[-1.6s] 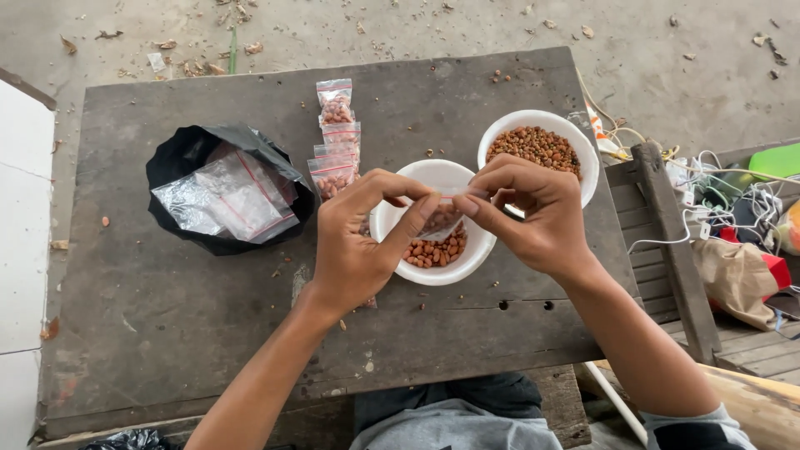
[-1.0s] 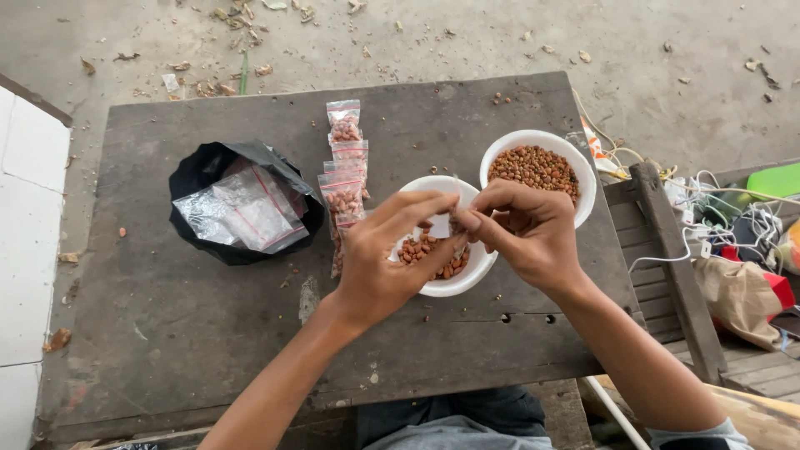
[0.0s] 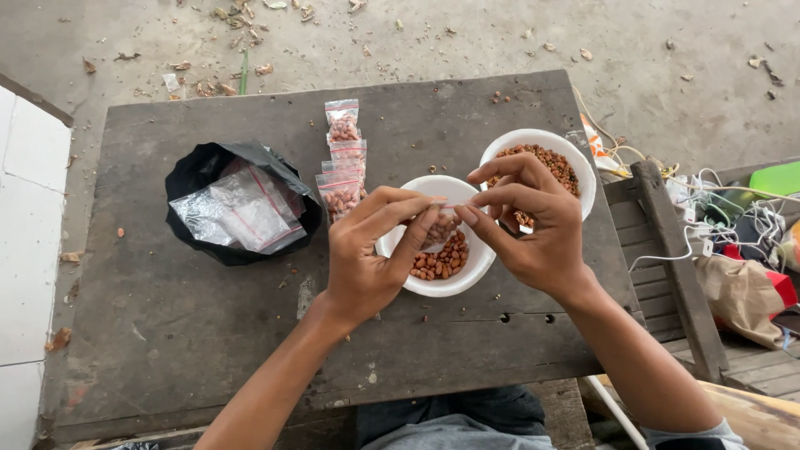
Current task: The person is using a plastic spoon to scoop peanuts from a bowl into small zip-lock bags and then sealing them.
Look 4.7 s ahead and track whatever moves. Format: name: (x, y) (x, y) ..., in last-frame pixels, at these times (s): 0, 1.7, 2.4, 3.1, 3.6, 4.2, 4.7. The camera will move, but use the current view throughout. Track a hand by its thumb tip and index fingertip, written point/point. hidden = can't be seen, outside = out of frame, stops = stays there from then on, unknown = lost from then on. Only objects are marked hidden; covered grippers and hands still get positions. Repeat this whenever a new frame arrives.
small zip-lock bag of peanuts: (441, 222) hidden (337, 137) (345, 140) stops
small clear zip-lock bag: hidden hidden hidden hidden (205, 203) (211, 204) (285, 195)
left hand: (435, 208)/(439, 200) (304, 145)/(279, 111) (350, 149)/(333, 133) (335, 147)/(324, 131) (219, 177)/(158, 133) (171, 180)/(176, 147) (333, 205)/(307, 119)

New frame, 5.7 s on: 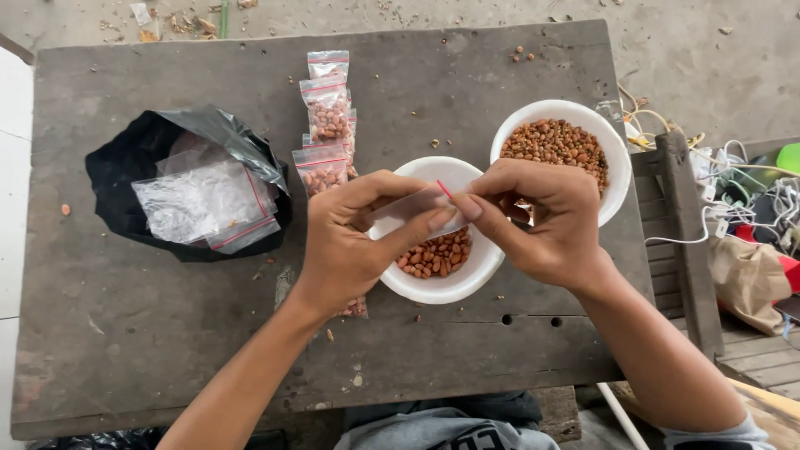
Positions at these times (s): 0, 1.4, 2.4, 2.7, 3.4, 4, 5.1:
small clear zip-lock bag: (416, 212) (442, 220) (432, 228) (440, 235) (440, 243) (416, 200) (424, 210)
white plastic spoon: (491, 218) (491, 218) (491, 218) (491, 218) (491, 218) (472, 214) (487, 241)
left hand: (444, 220)/(437, 197) (437, 223)/(432, 215) (472, 244)/(456, 202) (470, 253)/(467, 206) (466, 250)/(464, 224) (451, 224)/(442, 175) (459, 238)/(455, 191)
right hand: (462, 199)/(463, 208) (465, 214)/(459, 207) (456, 217)/(461, 220) (459, 219)/(464, 216) (465, 230)/(462, 223) (510, 211)/(535, 201) (504, 249)/(520, 236)

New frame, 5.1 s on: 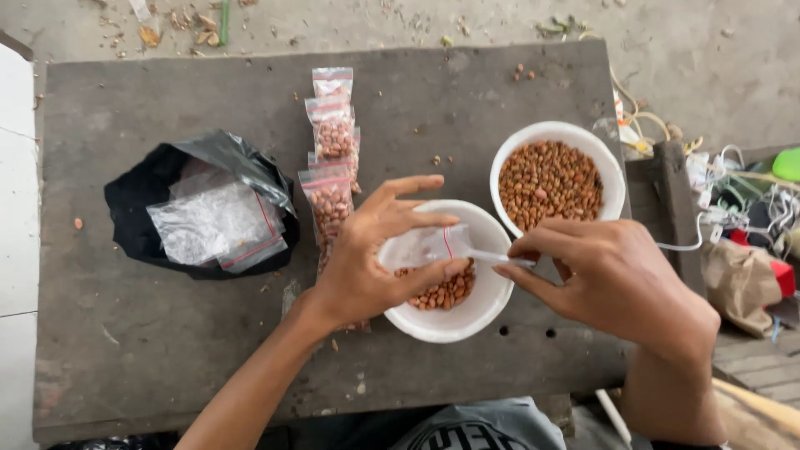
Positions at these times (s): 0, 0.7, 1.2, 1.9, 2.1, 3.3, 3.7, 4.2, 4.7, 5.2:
small clear zip-lock bag: (426, 247) (416, 238) (411, 237) (411, 237) (414, 235) (428, 253) (424, 254) (409, 233) (420, 255) (438, 255)
white plastic spoon: (485, 256) (457, 238) (480, 219) (472, 238) (494, 224) (513, 235) (511, 254) (587, 207) (484, 241) (475, 237)
left hand: (458, 267)/(455, 222) (448, 242)/(438, 213) (442, 238)/(436, 214) (446, 243)/(434, 211) (446, 243)/(427, 201) (472, 262)/(447, 223) (461, 261)/(443, 221) (440, 242)/(422, 202) (447, 273)/(437, 225) (466, 283)/(440, 226)
right hand: (501, 273)/(517, 260) (466, 236)/(460, 225) (491, 212)/(491, 199) (485, 219)/(480, 214) (516, 193)/(511, 186) (560, 223)/(552, 217) (552, 262)/(557, 249) (670, 202)/(647, 184) (486, 214)/(477, 201) (472, 229)/(473, 219)

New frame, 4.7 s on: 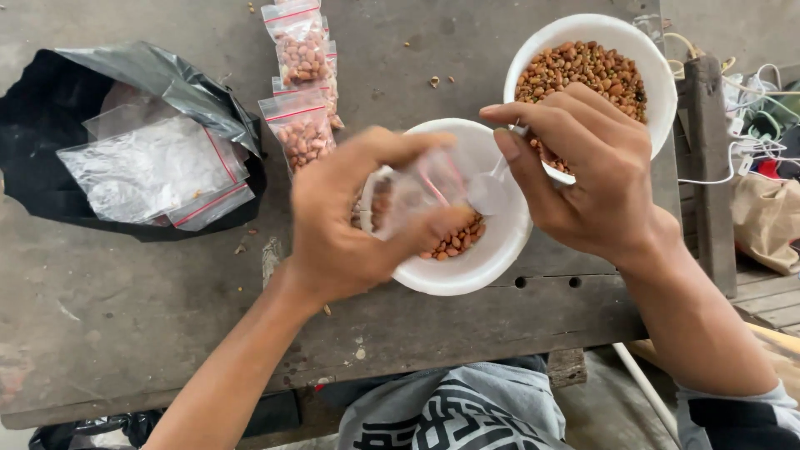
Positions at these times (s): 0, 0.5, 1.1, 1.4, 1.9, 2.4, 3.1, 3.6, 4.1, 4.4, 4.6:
small clear zip-lock bag: (416, 190) (441, 190) (444, 198) (450, 201) (443, 197) (433, 176) (423, 175) (427, 172) (424, 164) (433, 179) (442, 192)
white plastic spoon: (500, 169) (487, 167) (569, 126) (587, 119) (564, 175) (626, 131) (515, 165) (483, 204) (519, 163) (562, 138) (595, 121)
left hand: (454, 211)/(438, 147) (478, 224)/(442, 150) (488, 220)/(462, 154) (494, 220)/(471, 160) (488, 209)/(466, 146) (471, 188)/(451, 122) (470, 184)/(442, 121) (474, 184)/(443, 120) (463, 179)/(429, 115) (472, 192)/(441, 130) (481, 206)/(456, 149)
right hand: (502, 132)/(490, 116) (484, 157)/(484, 144) (614, 52)/(623, 48) (653, 45)/(658, 46) (616, 161)/(646, 157) (730, 91)/(731, 95) (522, 140)/(527, 140) (485, 178)/(488, 171) (554, 108)/(557, 108) (622, 61)/(615, 63) (683, 37)/(671, 45)

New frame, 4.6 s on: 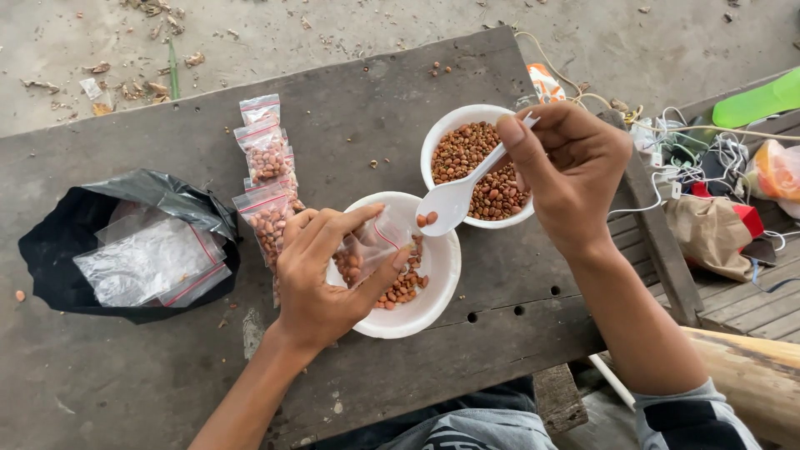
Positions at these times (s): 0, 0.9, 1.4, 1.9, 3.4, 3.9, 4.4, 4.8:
small clear zip-lock bag: (371, 245) (370, 235) (367, 235) (366, 232) (374, 255) (369, 236) (334, 211) (341, 222)
white plastic spoon: (472, 179) (437, 202) (416, 235) (425, 225) (451, 202) (478, 171) (427, 235) (399, 226)
left hand: (405, 252)/(376, 212) (393, 242)/(373, 207) (393, 240)/(368, 204) (384, 238)/(366, 203) (417, 257)/(390, 214) (393, 242)/(371, 201) (330, 209)/(339, 182) (350, 222)/(355, 190)
right hand: (506, 120)/(507, 124) (450, 182)/(456, 174) (413, 212)/(409, 204) (430, 184)/(431, 185) (490, 164)/(491, 160) (548, 156)/(528, 146) (425, 207)/(432, 201) (418, 211)/(417, 208)

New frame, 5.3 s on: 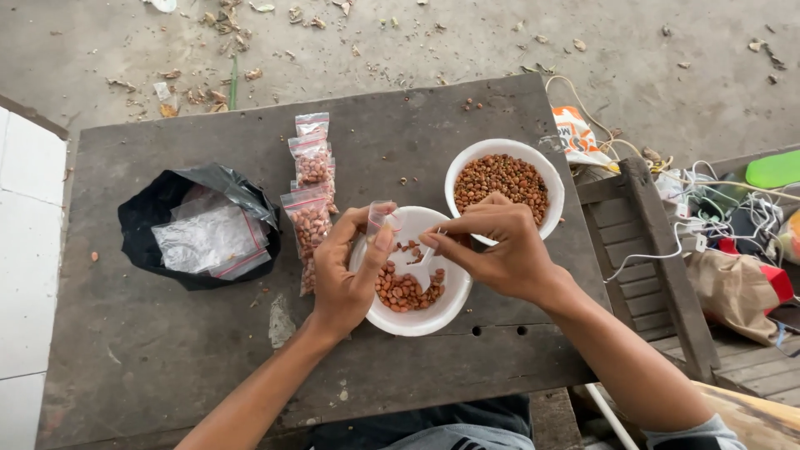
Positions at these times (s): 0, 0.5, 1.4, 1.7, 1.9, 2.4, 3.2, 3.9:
small clear zip-lock bag: (379, 228) (384, 252) (405, 266) (402, 267) (401, 267) (396, 244) stops
white plastic spoon: (428, 256) (462, 225) (473, 230) (472, 244) (473, 241) (490, 215) (440, 256) (448, 256)
left hand: (386, 232)/(392, 207) (415, 253)/(399, 220) (438, 270)/(423, 232) (437, 269)/(422, 231) (438, 268)/(421, 231) (410, 250)/(400, 219) (397, 242)/(399, 216) (401, 243)/(402, 216)
right hand: (429, 236)/(429, 233) (481, 176)/(477, 183) (506, 199)/(508, 202) (495, 236)/(505, 229) (505, 234)/(518, 227) (515, 174)/(520, 183) (441, 234)/(439, 230) (454, 219)/(457, 221)

